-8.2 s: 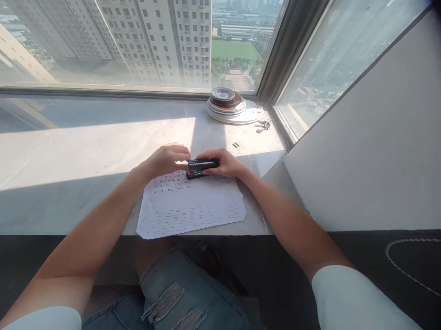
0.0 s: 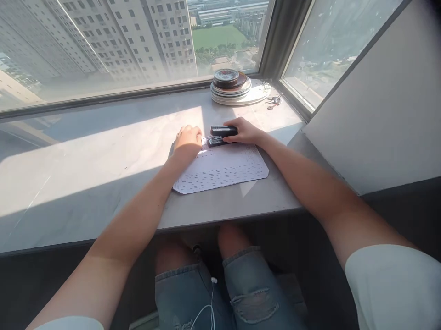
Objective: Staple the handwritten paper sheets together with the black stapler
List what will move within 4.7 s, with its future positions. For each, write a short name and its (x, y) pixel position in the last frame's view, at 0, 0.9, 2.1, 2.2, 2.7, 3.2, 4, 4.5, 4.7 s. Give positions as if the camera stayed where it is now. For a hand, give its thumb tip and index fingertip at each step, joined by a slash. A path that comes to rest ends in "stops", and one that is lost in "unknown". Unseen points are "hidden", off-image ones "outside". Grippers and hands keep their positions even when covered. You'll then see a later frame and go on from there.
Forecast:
black stapler: (223, 135) (231, 125) (239, 132) (239, 135) (237, 135) (237, 138) (244, 121) (274, 101) (245, 125)
handwritten paper sheets: (220, 165) (218, 164) (214, 171) stops
left hand: (197, 136)/(201, 138) (208, 138)/(207, 144) (214, 142)/(212, 144) stops
right hand: (223, 141)/(229, 137) (236, 128)/(228, 120) (243, 131)/(237, 139) (239, 127)/(237, 140) (231, 138)/(237, 139) (229, 141)/(238, 142) (232, 120)/(242, 126) (277, 79)/(286, 102) (245, 105)/(258, 122)

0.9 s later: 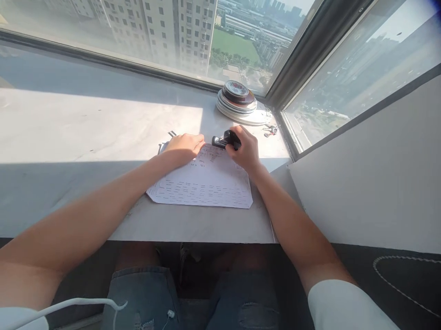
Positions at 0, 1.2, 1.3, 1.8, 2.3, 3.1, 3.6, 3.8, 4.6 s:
black stapler: (227, 140) (233, 152) (233, 154) (231, 153) (230, 155) (241, 141) (274, 134) (242, 149) (211, 160)
handwritten paper sheets: (203, 176) (198, 184) (198, 185) (199, 183) stops
right hand: (231, 145)/(226, 134) (239, 152)/(230, 157) (235, 147)/(230, 159) (225, 154)/(230, 157) (222, 156)/(230, 159) (230, 136)/(239, 145) (284, 114)/(285, 139) (249, 129)/(257, 150) (207, 143)/(214, 151)

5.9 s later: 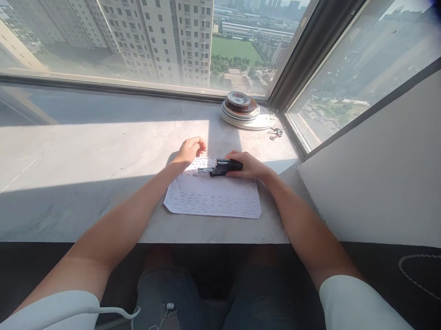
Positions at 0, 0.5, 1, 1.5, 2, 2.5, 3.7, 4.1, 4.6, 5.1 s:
black stapler: (226, 167) (226, 151) (225, 148) (238, 153) (230, 174) stops
small strip of staples: hidden hidden hidden hidden (208, 148) (214, 154) (242, 140) (241, 141) hidden hidden
left hand: (200, 148)/(204, 151) (202, 128)/(208, 144) (214, 147)/(213, 149) (203, 140)/(206, 142) (210, 152)/(215, 150) (213, 160)/(211, 148) (191, 141)/(195, 141) (190, 151)/(197, 148) (191, 148)/(192, 145) (193, 145)/(195, 149)
right hand: (228, 176)/(224, 167) (230, 155)/(219, 150) (228, 151)/(217, 149) (233, 152)/(236, 152) (235, 166)/(226, 170) (234, 157)/(218, 162) (244, 141)/(243, 139) (254, 142)/(251, 141) (246, 147)/(241, 146) (257, 144)/(252, 143)

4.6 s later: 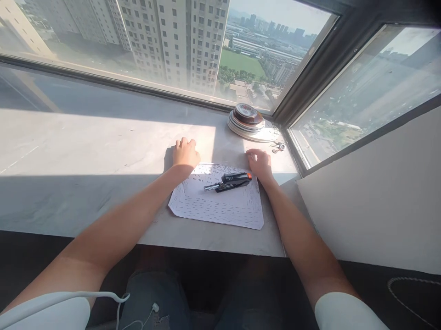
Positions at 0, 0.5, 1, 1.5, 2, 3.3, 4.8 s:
black stapler: (234, 182) (234, 182) (234, 182) (233, 172) (235, 168) (236, 168) (233, 176)
left hand: (196, 152)/(198, 149) (199, 148)/(200, 153) (208, 146)/(212, 150) (212, 148)/(218, 153) (218, 156)/(229, 152) (221, 169)/(222, 166) (218, 180)/(227, 167)
right hand: (250, 156)/(245, 155) (260, 154)/(256, 153) (244, 161)/(236, 158) (230, 178)/(237, 176) (230, 171)/(239, 170) (231, 170)/(240, 168) (231, 180)/(233, 175)

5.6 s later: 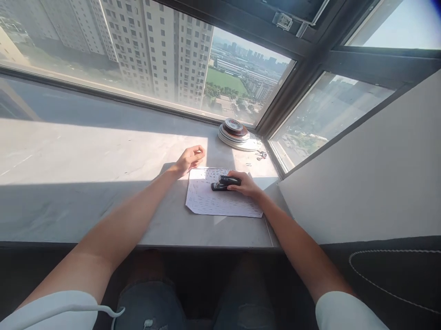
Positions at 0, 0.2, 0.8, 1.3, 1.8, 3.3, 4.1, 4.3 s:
black stapler: (227, 183) (238, 191) (228, 189) (228, 189) (218, 190) (250, 191) (251, 189) (264, 192)
handwritten paper sheets: (223, 193) (235, 200) (216, 201) stops
left hand: (208, 158)/(202, 159) (206, 152)/(201, 158) (204, 147)/(202, 158) (209, 151)/(204, 159) (214, 164)/(208, 166) (214, 168)/(210, 170) stops
right hand: (227, 189)/(228, 183) (265, 177)/(248, 181) (248, 171)/(244, 168) (238, 169)/(234, 165) (219, 186)/(218, 176) (246, 162)/(248, 180) (251, 177)/(251, 179) (264, 193)/(266, 186)

